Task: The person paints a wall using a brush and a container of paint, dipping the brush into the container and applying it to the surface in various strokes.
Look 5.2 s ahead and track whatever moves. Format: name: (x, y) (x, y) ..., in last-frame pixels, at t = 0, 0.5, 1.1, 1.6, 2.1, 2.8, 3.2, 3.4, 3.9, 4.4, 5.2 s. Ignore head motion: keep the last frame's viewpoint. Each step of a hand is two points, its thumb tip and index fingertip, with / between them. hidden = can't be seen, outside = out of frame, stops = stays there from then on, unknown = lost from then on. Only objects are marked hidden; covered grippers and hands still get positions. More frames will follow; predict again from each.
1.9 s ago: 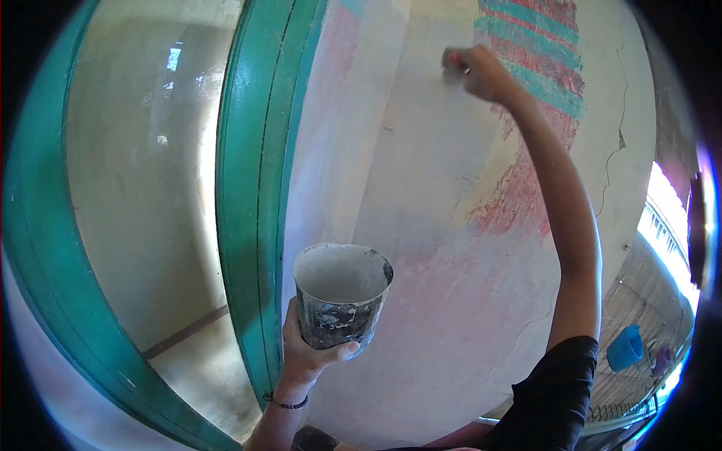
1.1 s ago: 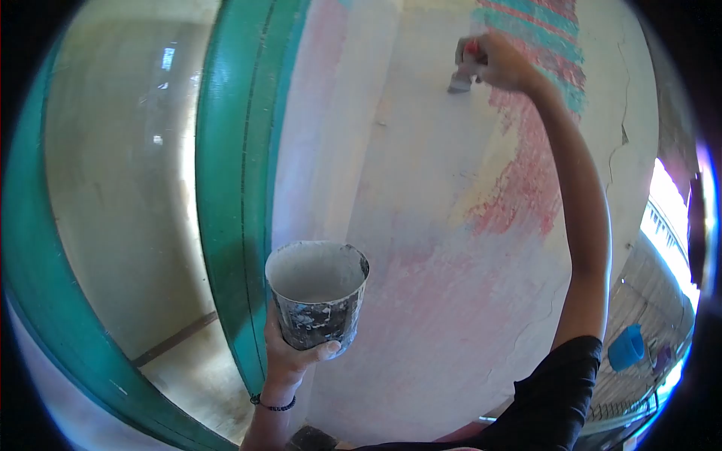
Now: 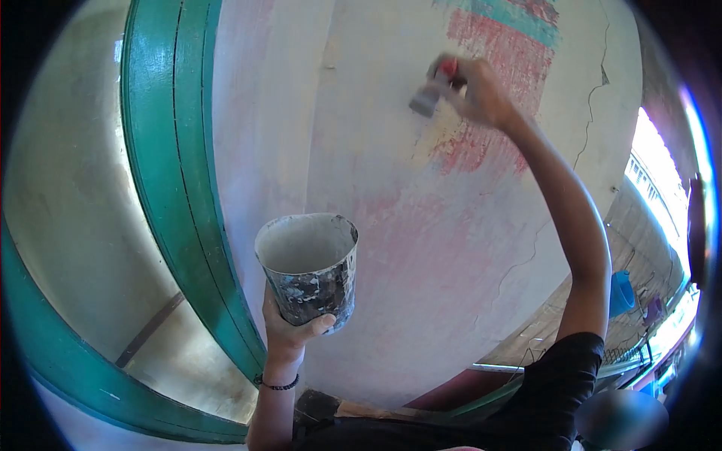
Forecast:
paint-splattered dark container: (309, 272) (305, 278) (295, 278) (283, 280) (300, 316) (335, 353) (331, 357) (329, 356) (330, 352) stops
paintbrush with red-tipped handle: (434, 89) (437, 68) (440, 45) (458, 39) (416, 277) (367, 348) (352, 348) (350, 347) (358, 341) (364, 338) (369, 339)
left hand: (334, 318)/(298, 262) (326, 323)/(289, 268) (314, 322)/(282, 270) (302, 326)/(268, 272) (320, 357)/(287, 311) (343, 370)/(309, 338) stops
right hand: (433, 84)/(439, 77) outside (445, 35)/(446, 33) (465, 61)/(451, 52) (424, 280)/(431, 274) (362, 347)/(373, 338) (347, 347)/(360, 338) (345, 347)/(358, 339) (355, 341)/(364, 332) (358, 339)/(370, 331) (396, 334)/(390, 335)

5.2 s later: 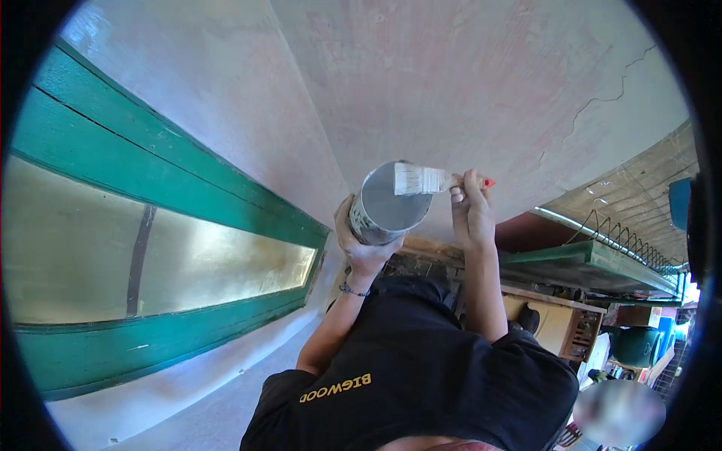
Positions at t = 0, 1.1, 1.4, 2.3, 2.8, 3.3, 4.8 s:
paint-splattered dark container: (390, 203) (372, 210) (365, 206) (358, 187) (364, 184) (362, 185) (384, 191)
left hand: (404, 229)/(355, 199) (395, 240)/(337, 214) (392, 234)/(332, 213) (389, 220)/(328, 194) (394, 215)/(332, 190) (394, 216)/(330, 188) (411, 224)/(350, 195)

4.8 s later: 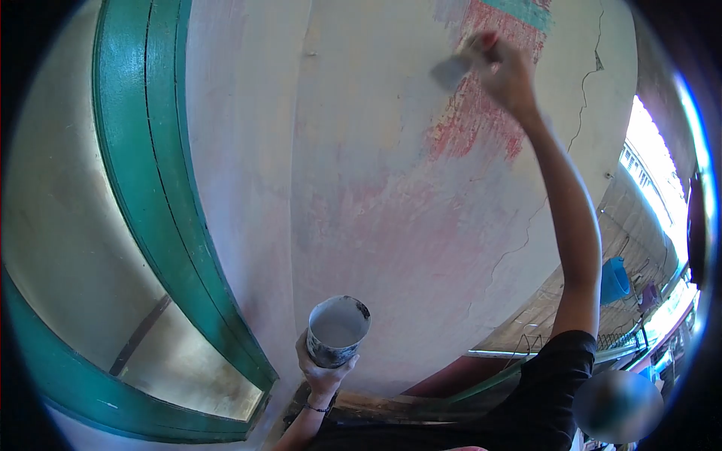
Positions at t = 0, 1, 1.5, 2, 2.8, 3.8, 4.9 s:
paint-splattered dark container: (337, 330) (339, 332) (337, 331) (341, 329) (335, 312) (341, 317) (375, 349)
paintbrush with red-tipped handle: (464, 61) (444, 130) (478, 22) (452, 103) (448, 4) (466, 63) (403, 329)
left hand: (356, 355)/(312, 330) (358, 356)/(315, 330) (356, 356)/(312, 330) (360, 354)/(317, 329) (360, 333)/(311, 314) (365, 338)/(318, 321) (383, 371)/(347, 340)
right hand: (468, 51)/(469, 42) (449, 126)/(452, 119) (483, 30)/(479, 20) (453, 103)/(455, 96) (458, 15)/(451, 7) (474, 84)/(464, 73) (398, 328)/(408, 323)

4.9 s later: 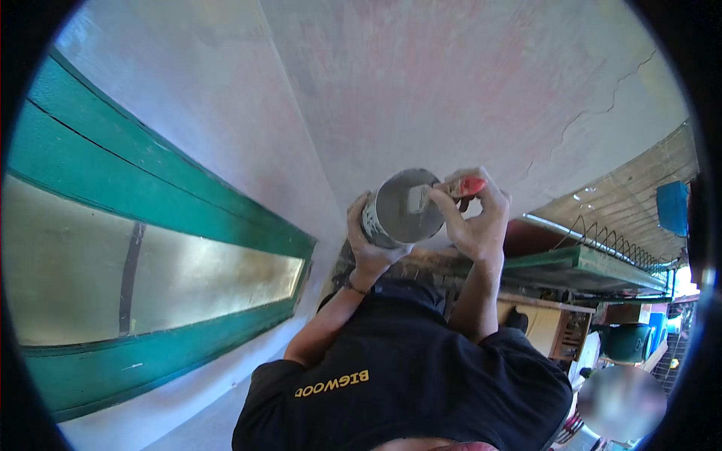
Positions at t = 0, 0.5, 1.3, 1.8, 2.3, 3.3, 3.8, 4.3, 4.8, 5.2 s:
paint-splattered dark container: (403, 209) (398, 225) (391, 219) (388, 212) (395, 213) (476, 89) outside outside outside outside
paintbrush with red-tipped handle: (442, 193) (421, 218) (430, 201) (430, 194) (454, 193) (617, 47) hidden hidden hidden hidden
left hand: (414, 239)/(366, 198) (412, 246)/(365, 212) (404, 246)/(353, 210) (397, 238)/(351, 203) (404, 240)/(357, 202) (505, 150)/(460, 87) outside outside outside outside
right hand: (436, 189)/(450, 183) (416, 219)/(426, 205) (426, 203)/(433, 192) (429, 195)/(434, 187) (455, 184)/(469, 188) (646, 89)/(640, 80) unknown

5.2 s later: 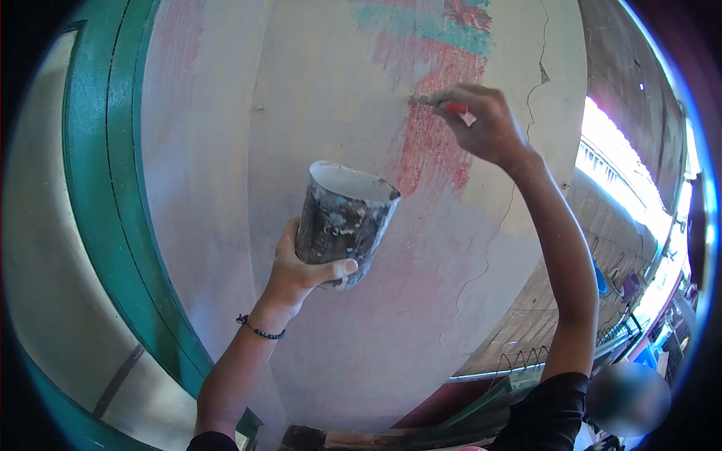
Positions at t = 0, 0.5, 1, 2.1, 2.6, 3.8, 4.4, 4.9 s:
paint-splattered dark container: (345, 224) (356, 243) (334, 233) (329, 251) (327, 262) (325, 269) (339, 283) (320, 281)
paintbrush with red-tipped handle: (435, 104) (452, 28) (442, 5) (446, 30) (416, 218) (432, 200) (390, 222) (425, 135)
left hand: (351, 259)/(326, 218) (360, 281)/(343, 239) (342, 266)/(327, 226) (338, 292)/(318, 244) (338, 300)/(319, 253) (341, 304)/(321, 261) (350, 320)/(327, 275) (335, 316)/(312, 272)
right hand: (442, 113)/(437, 103) (457, 20)/(456, 17) (446, 11)/(439, 3) (453, 39)/(442, 32) (421, 226)/(414, 215) (436, 200)/(438, 197) (396, 240)/(387, 237) (427, 133)/(428, 125)

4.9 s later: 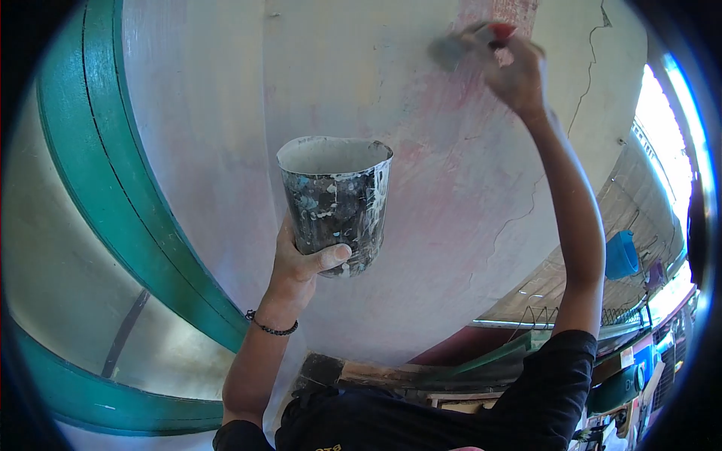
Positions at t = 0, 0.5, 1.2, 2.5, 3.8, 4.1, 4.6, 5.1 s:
paint-splattered dark container: (335, 205) (325, 199) (362, 316) (425, 327) (402, 333) (411, 339) (414, 345) (411, 338)
paintbrush with red-tipped handle: (468, 43) (412, 178) (408, 278) (461, 302) (467, 306) (460, 326) (438, 333) (452, 327)
left hand: (350, 249)/(328, 195) (345, 244)/(315, 191) (378, 355)/(360, 310) (394, 319)/(419, 320) (373, 328)/(398, 321) (377, 330)/(395, 314) (385, 335)/(400, 317) (377, 332)/(395, 323)
right hand: (470, 42)/(471, 32) (417, 204)/(410, 196) (425, 287)/(419, 286) (472, 313)/(467, 310) (483, 304)/(489, 293) (467, 323)/(470, 317) (435, 334)/(444, 326) (450, 330)/(459, 323)

